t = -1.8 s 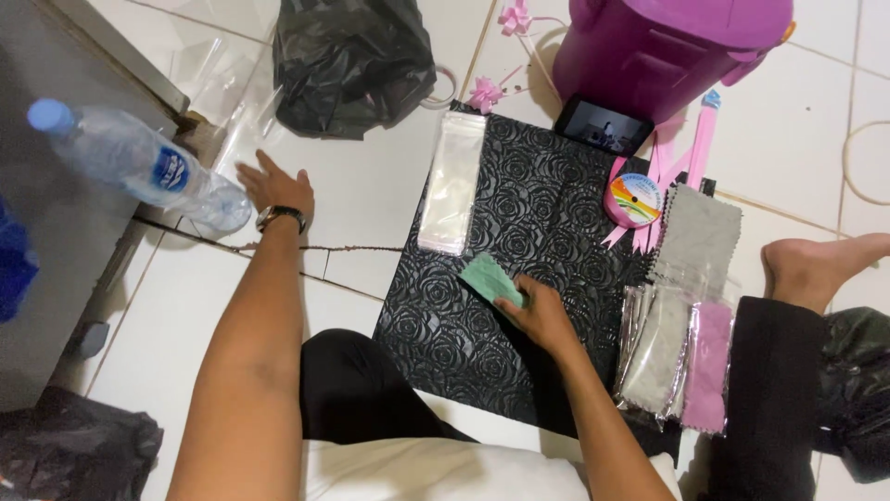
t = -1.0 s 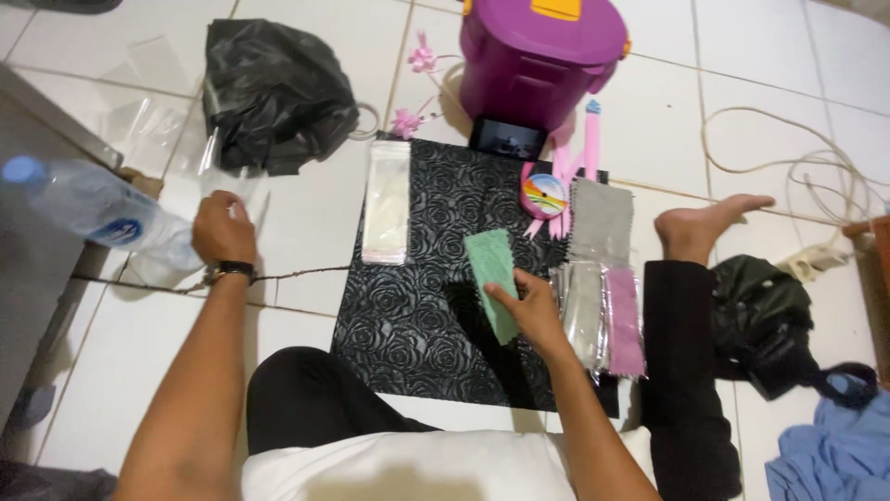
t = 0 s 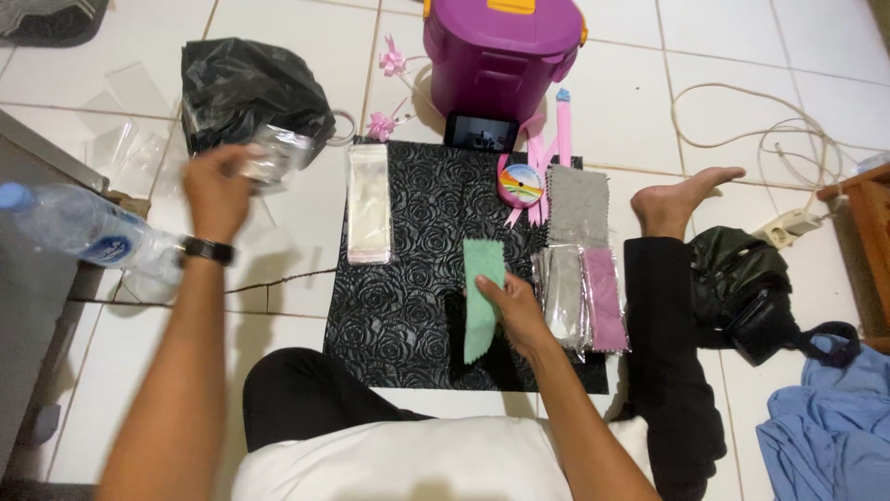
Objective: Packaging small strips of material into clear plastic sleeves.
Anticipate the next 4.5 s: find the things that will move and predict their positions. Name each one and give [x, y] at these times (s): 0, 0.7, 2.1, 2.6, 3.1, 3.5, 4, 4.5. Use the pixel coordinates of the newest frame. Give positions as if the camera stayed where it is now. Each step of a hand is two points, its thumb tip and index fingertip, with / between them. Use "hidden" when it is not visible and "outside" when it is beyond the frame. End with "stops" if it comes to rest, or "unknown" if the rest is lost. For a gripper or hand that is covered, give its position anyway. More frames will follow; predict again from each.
green cloth strip: [483, 296] [495, 344] [533, 300] [501, 312] [499, 305] [508, 301] [505, 301] [480, 318]
clear plastic sleeve: [277, 154] [457, 271] [454, 248] [470, 269] [463, 271] [466, 276] [445, 257] [443, 254]
left hand: [252, 156]/[264, 155] [477, 288]/[475, 288] [447, 269]/[443, 265] [485, 317]/[489, 311] [481, 300]/[481, 297] [482, 306]/[477, 295] [456, 272]/[451, 276] [456, 269]/[458, 270]
right hand: [475, 284]/[476, 279] [481, 335]/[480, 326] [520, 273]/[523, 283] [491, 283]/[496, 295] [487, 278]/[493, 290] [498, 273]/[502, 284] [511, 288]/[510, 292] [471, 300]/[475, 304]

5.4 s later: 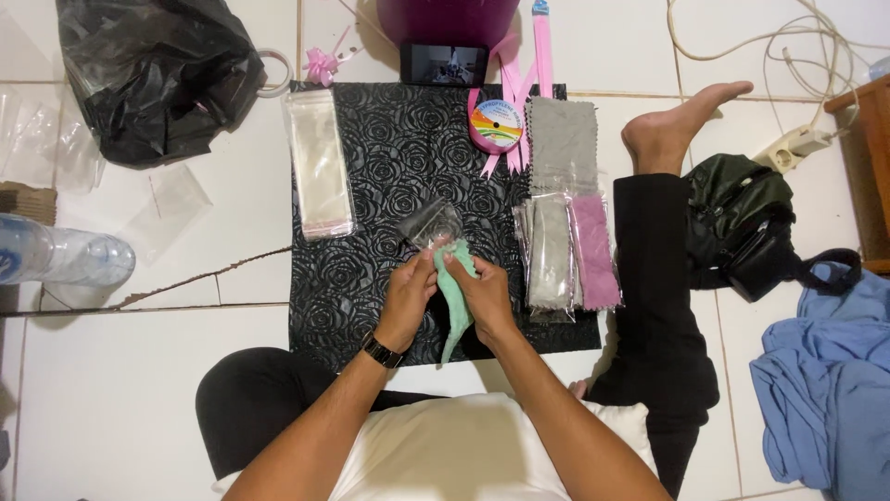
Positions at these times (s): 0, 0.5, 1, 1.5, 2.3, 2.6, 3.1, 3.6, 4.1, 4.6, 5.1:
green cloth strip: [455, 295] [453, 278] [451, 271] [448, 269] [443, 272] [429, 255] [412, 244] [398, 245] [405, 246] [420, 248] [513, 318]
clear plastic sleeve: [430, 228] [425, 222] [412, 215] [416, 218] [412, 229] [406, 228] [406, 239] [398, 245] [405, 246] [420, 248] [514, 314]
left hand: [430, 251]/[444, 237] [435, 258]/[436, 237] [439, 268]/[440, 244] [439, 269]/[446, 259] [433, 249]/[436, 247] [429, 253]/[426, 239] [420, 238]/[409, 224] [421, 237]/[410, 225] [431, 242]/[426, 227] [432, 250]/[434, 259] [447, 280]/[433, 238]
right hand: [443, 256]/[448, 266] [443, 251]/[452, 249] [444, 257]/[452, 249] [446, 258]/[454, 256] [441, 268]/[449, 271] [448, 266]/[456, 265] [453, 263]/[465, 259] [442, 265]/[450, 258] [446, 266]/[445, 267] [468, 266]/[459, 247] [490, 286]/[494, 278]

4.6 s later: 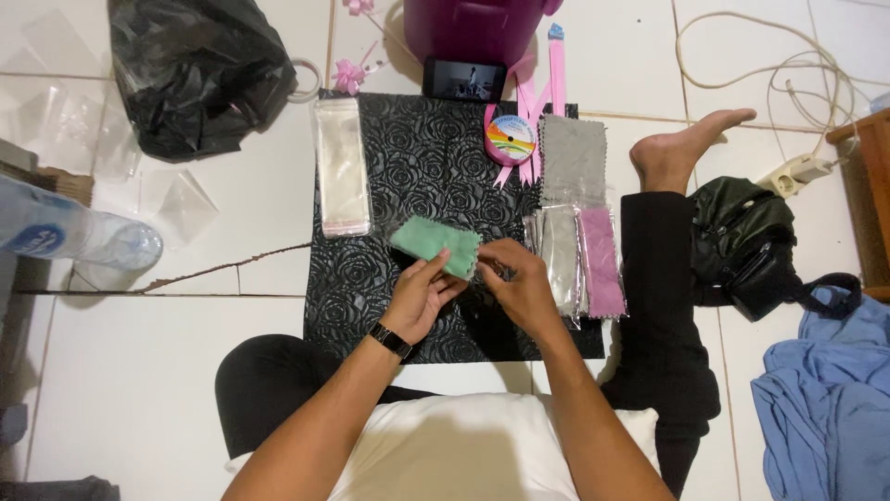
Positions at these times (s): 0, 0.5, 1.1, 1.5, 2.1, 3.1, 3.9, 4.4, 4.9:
green cloth strip: [437, 246] [526, 313] [511, 320] [501, 302] [500, 307] [590, 264] stops
clear plastic sleeve: [437, 246] [527, 308] [514, 310] [504, 290] [501, 289] [590, 261] stops
left hand: [447, 250]/[448, 259] [462, 276]/[450, 236] [495, 272]/[501, 274] [476, 256]/[479, 254] [475, 259]/[451, 235] [480, 285]/[479, 278] [488, 301]/[487, 290] [500, 320]/[500, 307] [498, 321]/[497, 310]
right hand: [480, 266]/[473, 248] [503, 282]/[507, 274] [531, 288]/[535, 275] [513, 272]/[513, 260] [508, 272]/[507, 264] [594, 232]/[614, 223] [565, 160]/[570, 159] [559, 157]/[561, 157] [567, 159]/[567, 159]

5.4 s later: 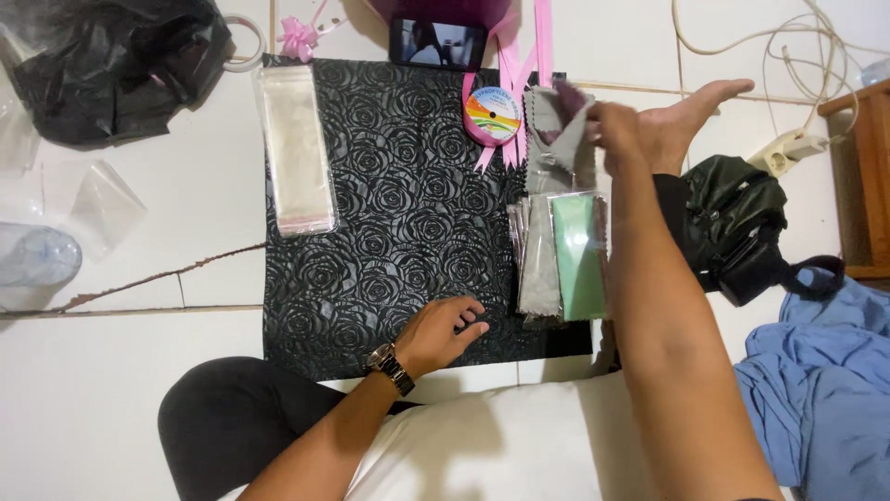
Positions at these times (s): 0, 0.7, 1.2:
grey cloth square: [567, 139] [506, 304] [432, 361]
pink cloth square: [567, 102] [444, 306] [444, 296]
left hand: [482, 326]/[480, 313] [439, 303]/[409, 234] [430, 304]/[427, 285]
right hand: [589, 111]/[588, 114] [482, 274]/[470, 272] [460, 264]/[451, 266]

